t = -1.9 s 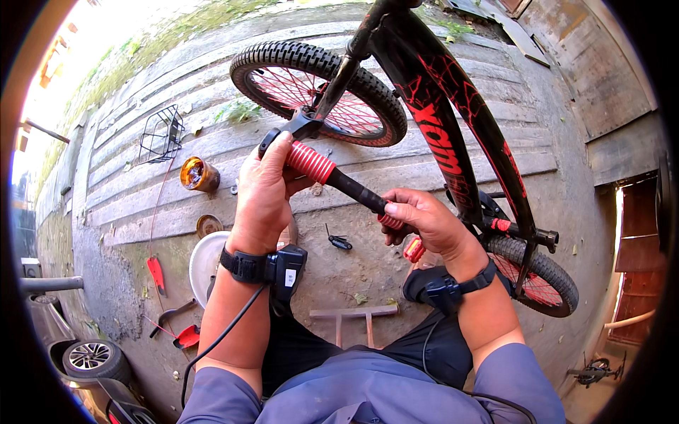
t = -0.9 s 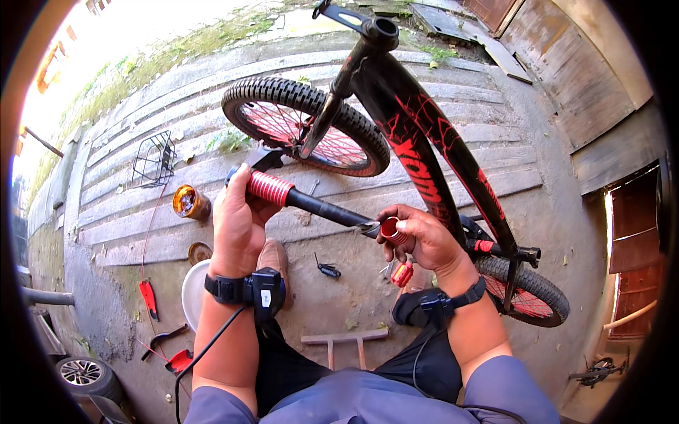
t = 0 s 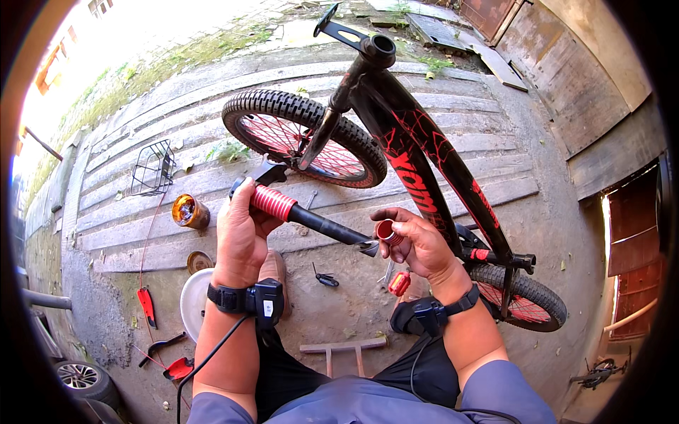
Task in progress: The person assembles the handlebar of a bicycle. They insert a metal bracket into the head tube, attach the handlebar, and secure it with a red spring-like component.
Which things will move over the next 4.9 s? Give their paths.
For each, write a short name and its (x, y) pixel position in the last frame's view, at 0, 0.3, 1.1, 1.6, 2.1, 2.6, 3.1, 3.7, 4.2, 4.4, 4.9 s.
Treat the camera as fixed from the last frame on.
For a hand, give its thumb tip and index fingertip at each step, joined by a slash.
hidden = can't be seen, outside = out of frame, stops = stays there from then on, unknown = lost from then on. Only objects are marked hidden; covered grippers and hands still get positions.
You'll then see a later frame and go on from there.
short red ribbed spacer: (388, 232) (388, 232) (388, 232) (388, 232) (388, 232) (448, 151) (399, 36) stops
right hand: (396, 224)/(375, 217) (392, 224)/(375, 215) (392, 224)/(376, 218) (391, 224)/(376, 218) (390, 226)/(375, 218) (429, 166)/(441, 134) (394, 54)/(389, 18) (391, 57)/(384, 27) (393, 57)/(385, 28) (394, 57)/(385, 28) (392, 58)/(392, 26)

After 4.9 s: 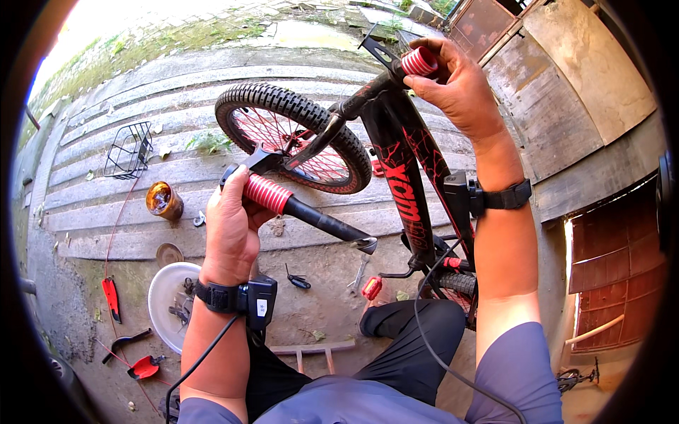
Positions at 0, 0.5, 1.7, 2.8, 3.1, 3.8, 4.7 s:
black bicycle quill stem: (293, 207) (293, 206) (295, 206) (295, 205) (305, 214) (297, 211) (308, 218)
short red ribbed spacer: (419, 61) (420, 63) (427, 59) (448, 53) (408, 182) (353, 226) (376, 249)
long red ribbed spacer: (267, 194) (268, 194) (269, 193) (269, 192) (280, 197) (325, 234) (347, 250)
left hand: (241, 167)/(250, 174) (239, 167)/(249, 173) (239, 167)/(251, 173) (241, 166)/(254, 171) (254, 168)/(265, 175) (263, 168)/(272, 172) (259, 167)/(271, 172)
right hand: (409, 79)/(412, 50) (409, 79)/(415, 53) (416, 75)/(421, 50) (441, 69)/(444, 38) (398, 156)/(383, 153) (329, 255)/(330, 223) (353, 253)/(342, 250)

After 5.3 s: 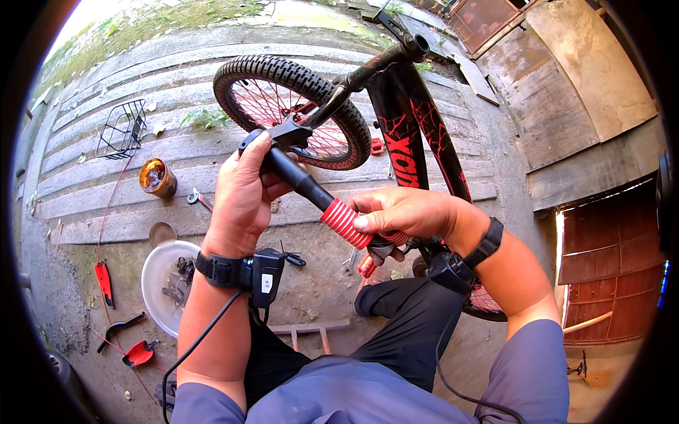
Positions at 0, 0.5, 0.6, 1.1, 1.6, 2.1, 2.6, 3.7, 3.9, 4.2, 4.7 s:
black bicycle quill stem: (309, 188) (285, 176) (281, 173) (281, 175) (283, 176) stops
short red ribbed spacer: (397, 237) (434, 164) (440, 149) (466, 81) (448, 82) hidden hidden hidden hidden hidden hidden
long red ribbed spacer: (348, 224) (385, 242) (403, 239) (459, 36) (439, 37) (437, 36) (438, 35) (439, 36) (439, 36) (453, 36) (458, 43)
left hand: (262, 136)/(273, 143) (235, 129)/(249, 133) (226, 129)/(241, 132) (225, 129)/(237, 135) (226, 129)/(238, 135) (228, 129)/(242, 134) stops
right hand: (354, 224)/(342, 227) (393, 245)/(378, 247) (410, 242)/(392, 238) (461, 47)/(454, 37) (435, 47)/(434, 38) (429, 50)/(431, 40) (427, 53)/(430, 40) (428, 52)/(428, 40) (427, 52)/(428, 40) (438, 51)/(443, 33) (464, 56)/(468, 37)

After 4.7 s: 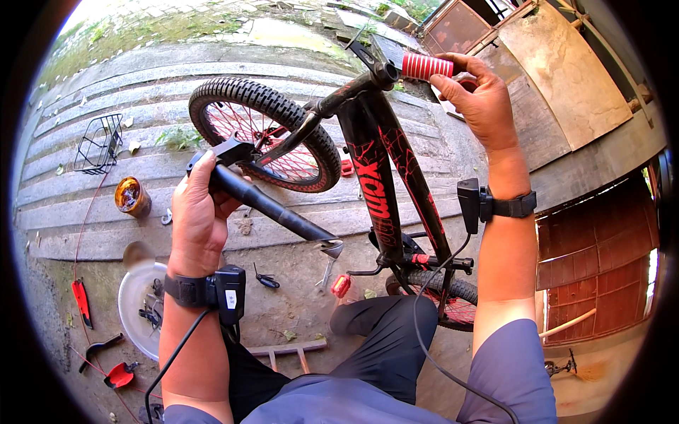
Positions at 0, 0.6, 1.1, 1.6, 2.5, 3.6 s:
long red ribbed spacer: (428, 68) (409, 62) (408, 59) (409, 62) (407, 62) (476, 103)
right hand: (433, 81)/(438, 61) (416, 64)/(419, 41) (394, 77)/(414, 37) (387, 82)/(416, 37) (386, 81)/(414, 45) (505, 112)/(473, 92)

